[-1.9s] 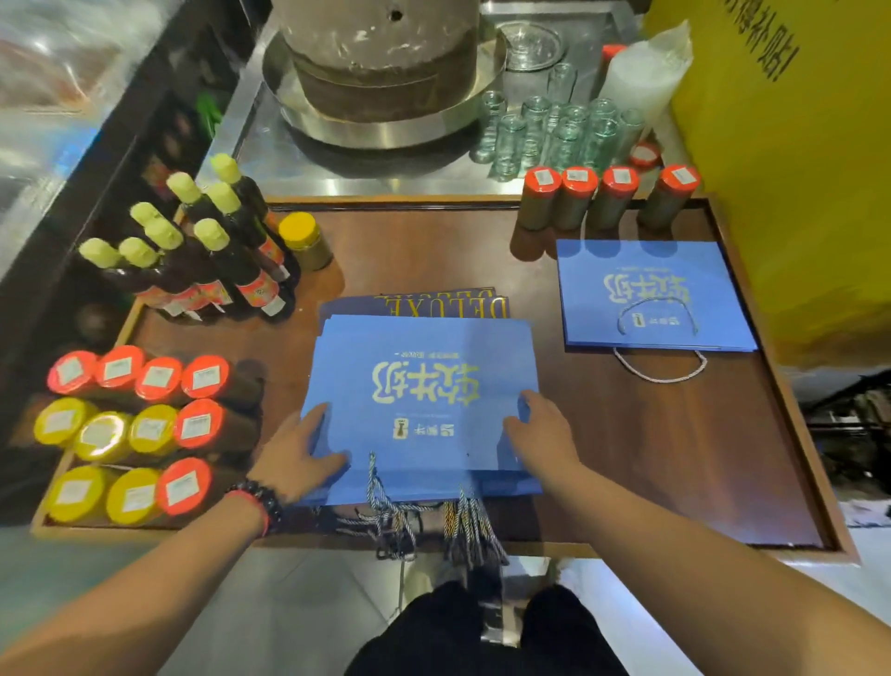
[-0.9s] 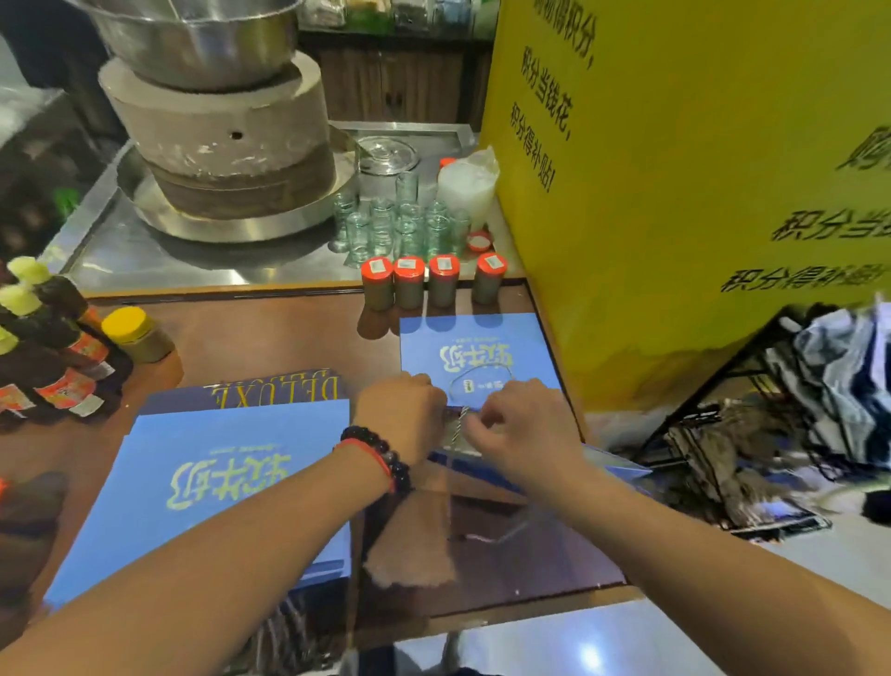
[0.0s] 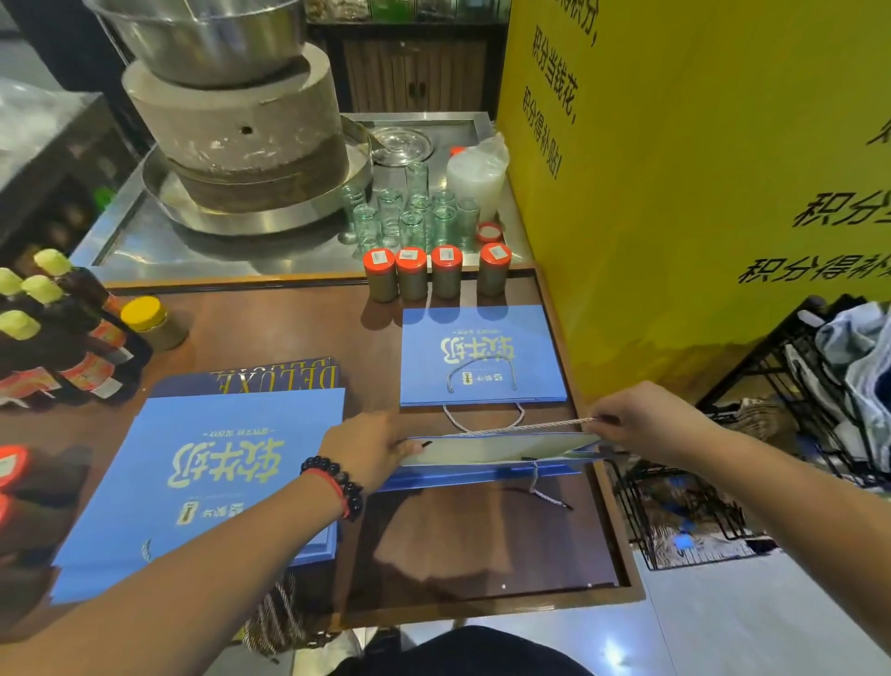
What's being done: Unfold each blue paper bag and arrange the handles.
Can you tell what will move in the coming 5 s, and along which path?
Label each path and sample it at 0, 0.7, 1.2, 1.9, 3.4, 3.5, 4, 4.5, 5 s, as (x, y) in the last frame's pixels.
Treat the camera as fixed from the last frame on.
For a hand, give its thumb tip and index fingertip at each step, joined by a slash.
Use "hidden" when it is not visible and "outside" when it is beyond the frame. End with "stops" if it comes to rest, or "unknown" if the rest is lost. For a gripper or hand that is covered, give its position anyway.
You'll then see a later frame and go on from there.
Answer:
blue paper bag with rope handles: (476, 463) (452, 463) (456, 454) (473, 458) (454, 479) (457, 481) (461, 482) (458, 477) (459, 467)
left hand: (423, 435)/(397, 440) (399, 435)/(378, 443) (398, 416)/(381, 433) (490, 410)/(488, 413) (469, 423)/(473, 430) (470, 427)/(474, 437) (478, 430)/(482, 442) (479, 424)/(482, 436) (480, 414)/(474, 423)
right hand: (589, 423)/(612, 440) (525, 411)/(511, 414) (511, 406)/(499, 402) (506, 414)/(494, 408) (484, 442)/(477, 437) (488, 445)/(487, 437) (493, 436)/(500, 438) (495, 439)/(499, 437) (530, 425)/(531, 423)

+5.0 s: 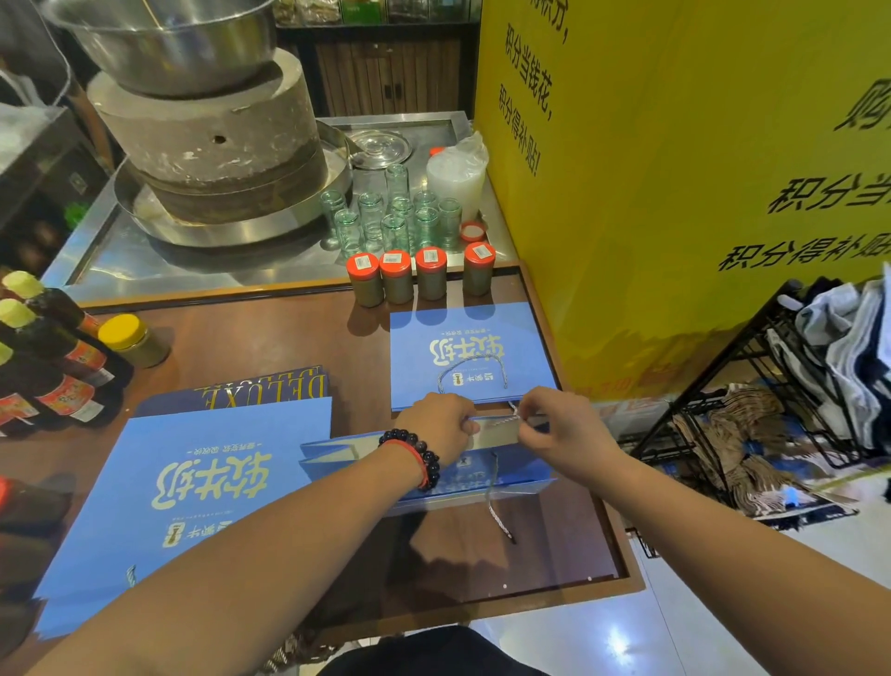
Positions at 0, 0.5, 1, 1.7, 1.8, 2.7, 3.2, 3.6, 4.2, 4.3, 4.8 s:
blue paper bag with rope handles: (454, 471) (443, 465) (436, 466) (449, 448) (455, 448) (458, 453) (461, 459) (465, 461) (512, 449) (510, 448) (443, 484)
left hand: (472, 417)/(466, 426) (391, 462)/(380, 460) (375, 466)/(376, 459) (386, 445)/(387, 439) (394, 444)/(394, 439) (395, 462)/(397, 470) (401, 474)/(403, 474) (406, 477)/(405, 474) (400, 492)/(403, 493) (401, 497)/(403, 496) (405, 495)/(399, 489)
right hand: (522, 425)/(523, 422) (537, 432)/(535, 426) (483, 472)/(489, 457) (588, 560)/(586, 571) (574, 565)/(575, 574) (411, 474)/(407, 472) (400, 479)/(398, 478) (425, 482)/(411, 495) (424, 467)/(433, 488) (422, 478)/(422, 497) (456, 433)/(451, 451)

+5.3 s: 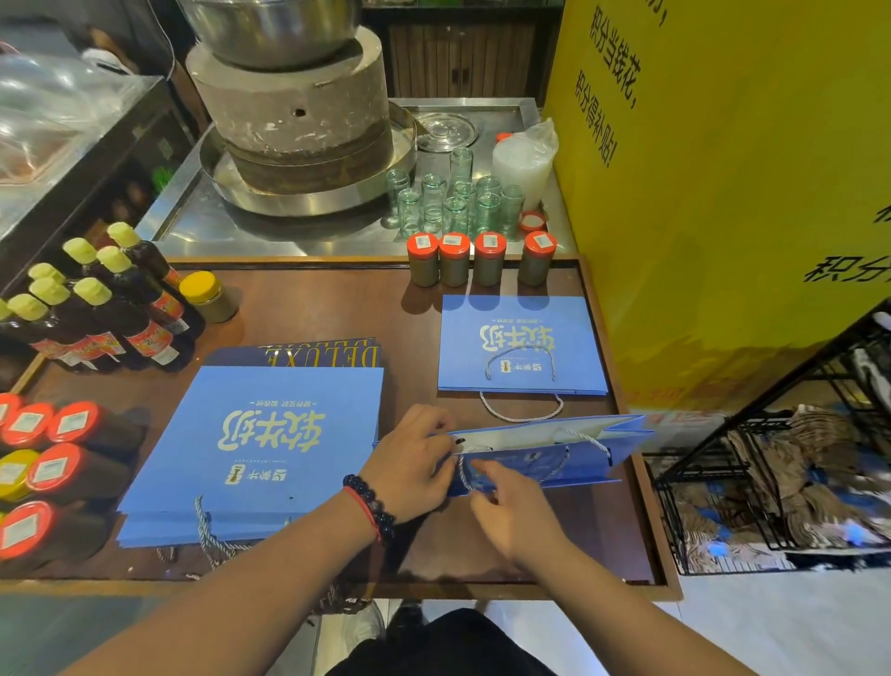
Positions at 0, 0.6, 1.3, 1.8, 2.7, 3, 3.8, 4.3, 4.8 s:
blue paper bag with rope handles: (515, 457) (525, 452) (513, 475) (505, 457) (508, 463) (509, 464) (507, 465) (513, 474) (520, 413)
left hand: (455, 451)/(447, 458) (452, 450)/(441, 463) (447, 463)/(452, 431) (444, 446)/(454, 434) (460, 558)/(474, 524) (493, 556)/(498, 509) (440, 547)/(451, 518) (430, 505)/(433, 493) (441, 448)/(435, 423)
right hand: (471, 489)/(463, 463) (473, 492)/(482, 500) (587, 372)/(580, 362) (567, 437)/(552, 425) (563, 568)/(547, 528) (498, 559)/(505, 530) (578, 557)/(591, 518) (609, 506)/(611, 512) (626, 458)/(629, 434)

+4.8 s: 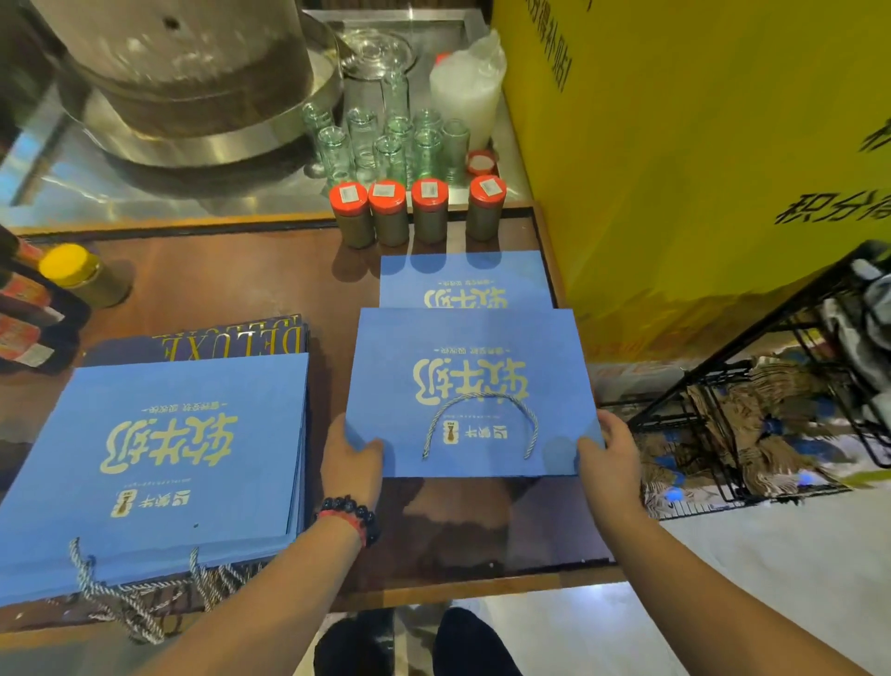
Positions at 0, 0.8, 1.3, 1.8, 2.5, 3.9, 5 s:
blue paper bag with rope handles: (471, 389) (470, 311) stops
blue paper bag with rope handles: (160, 449) (160, 449) (160, 449) (188, 446) (201, 431) (429, 485) (419, 474)
left hand: (378, 443)/(369, 414) (418, 361)/(401, 332) (382, 357)/(382, 340) (144, 420)/(144, 393) (82, 466)/(92, 408) (375, 469)/(305, 472) (358, 420)/(336, 440)
right hand: (583, 438)/(588, 411) (551, 355)/(549, 324) (486, 334)/(480, 309) (291, 411)/(301, 391) (289, 404)/(315, 385) (590, 435)/(609, 463) (502, 448)/(490, 446)

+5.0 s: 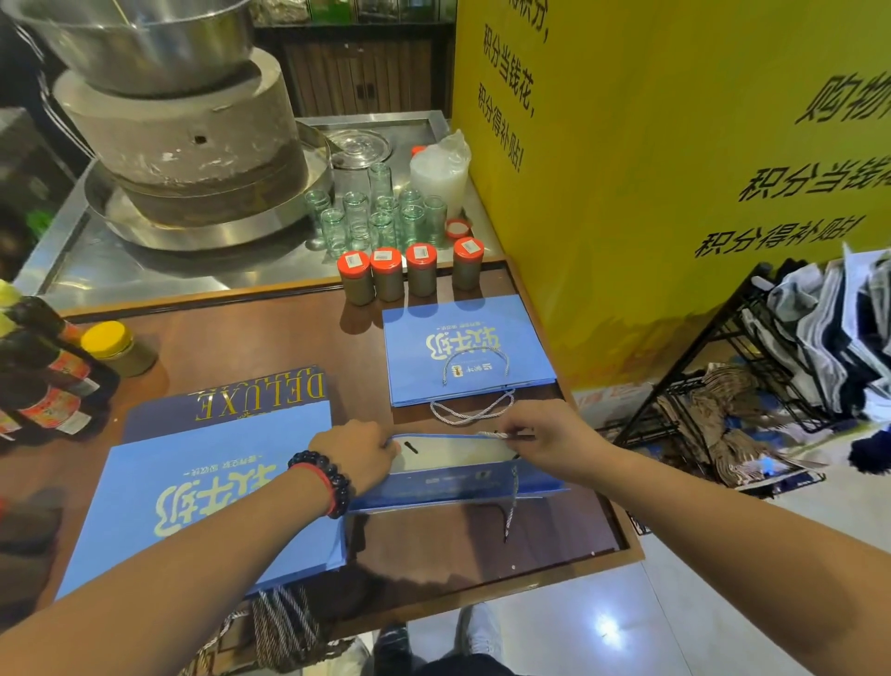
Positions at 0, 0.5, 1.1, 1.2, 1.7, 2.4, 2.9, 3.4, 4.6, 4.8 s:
blue paper bag with rope handles: (448, 477) (469, 475) (485, 477) (485, 478) (489, 483) (496, 483) (496, 480) (498, 480) (466, 466) (462, 459)
left hand: (395, 434)/(378, 454) (489, 428)/(479, 431) (501, 431)/(497, 442) (502, 431)/(502, 436) (506, 436)/(520, 442) (507, 434)/(508, 435) (505, 433)/(513, 416) (499, 432)/(509, 438) (489, 419)/(482, 428) (462, 424)/(455, 427)
right hand: (515, 443)/(505, 442) (517, 414)/(507, 412) (532, 422)/(517, 414) (531, 423)/(515, 414) (526, 432)/(516, 421) (517, 431)/(501, 424) (510, 449)/(489, 405) (519, 444)/(503, 404) (548, 424)/(562, 435) (545, 422)/(553, 429)

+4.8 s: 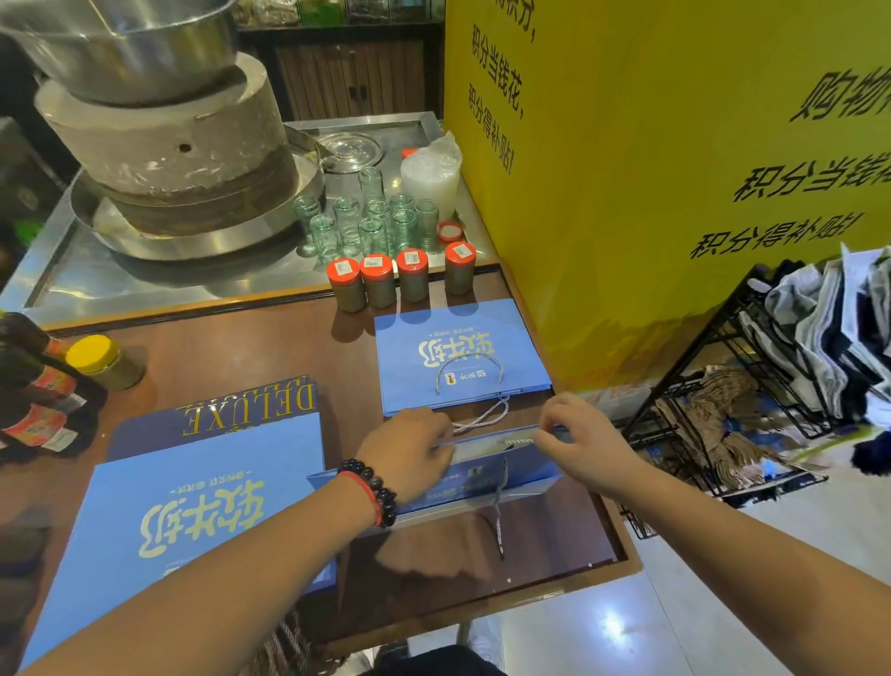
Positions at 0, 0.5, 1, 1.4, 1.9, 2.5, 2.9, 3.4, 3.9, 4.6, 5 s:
blue paper bag with rope handles: (450, 478) (449, 473) (452, 478) (450, 474) (443, 465) (441, 460) (445, 463) (446, 466) stops
left hand: (450, 440)/(443, 443) (389, 484)/(391, 476) (386, 473)/(384, 470) (386, 473)/(382, 473) (375, 476)/(375, 472) (378, 474)/(378, 475) (379, 478)/(381, 482) (384, 484)/(388, 485) (385, 493)/(383, 490) (393, 494)/(387, 494) (389, 486)/(390, 489)
right hand: (536, 435)/(544, 443) (505, 476)/(512, 472) (549, 556)/(545, 561) (521, 586)/(524, 579) (398, 506)/(413, 504) (396, 496)/(394, 487) (389, 489)/(394, 485) (389, 485)/(391, 483) (396, 499)/(405, 481) (401, 503)/(404, 490) (397, 493)/(404, 488)

